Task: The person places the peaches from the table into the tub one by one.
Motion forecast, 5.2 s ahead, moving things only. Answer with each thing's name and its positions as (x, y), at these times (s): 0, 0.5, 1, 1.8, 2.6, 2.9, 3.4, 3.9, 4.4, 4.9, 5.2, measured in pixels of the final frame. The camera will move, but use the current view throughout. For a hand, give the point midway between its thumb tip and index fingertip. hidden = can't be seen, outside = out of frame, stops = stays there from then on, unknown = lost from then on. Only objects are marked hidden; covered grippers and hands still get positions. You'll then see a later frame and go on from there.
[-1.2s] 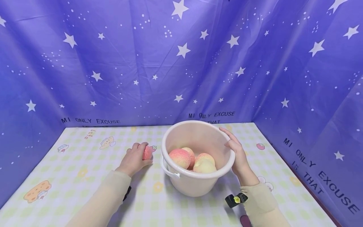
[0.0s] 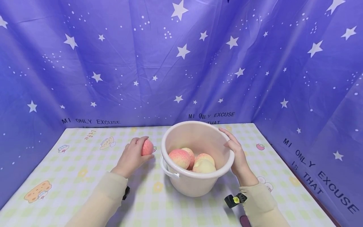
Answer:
small pink peach: (146, 148) (145, 145) (146, 141) (147, 138) (149, 134) (149, 131) (151, 129) (154, 129) (160, 129) (165, 128) (169, 128)
left hand: (154, 146) (154, 143) (155, 140) (156, 136) (158, 132) (159, 130) (161, 129) (164, 128) (169, 127) (174, 127) (179, 127)

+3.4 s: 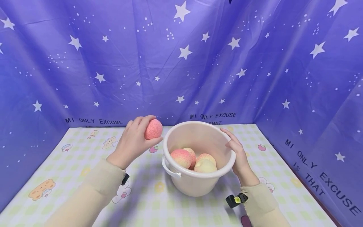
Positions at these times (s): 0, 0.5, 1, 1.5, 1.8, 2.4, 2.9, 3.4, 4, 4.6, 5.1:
small pink peach: (153, 129) (156, 129) (162, 129) (166, 128) (171, 128) (177, 127) (183, 126) (189, 125) (193, 127) (197, 129) (198, 129)
left hand: (163, 129) (165, 128) (171, 127) (176, 127) (180, 127) (186, 126) (194, 125) (200, 126) (203, 127) (207, 128) (208, 129)

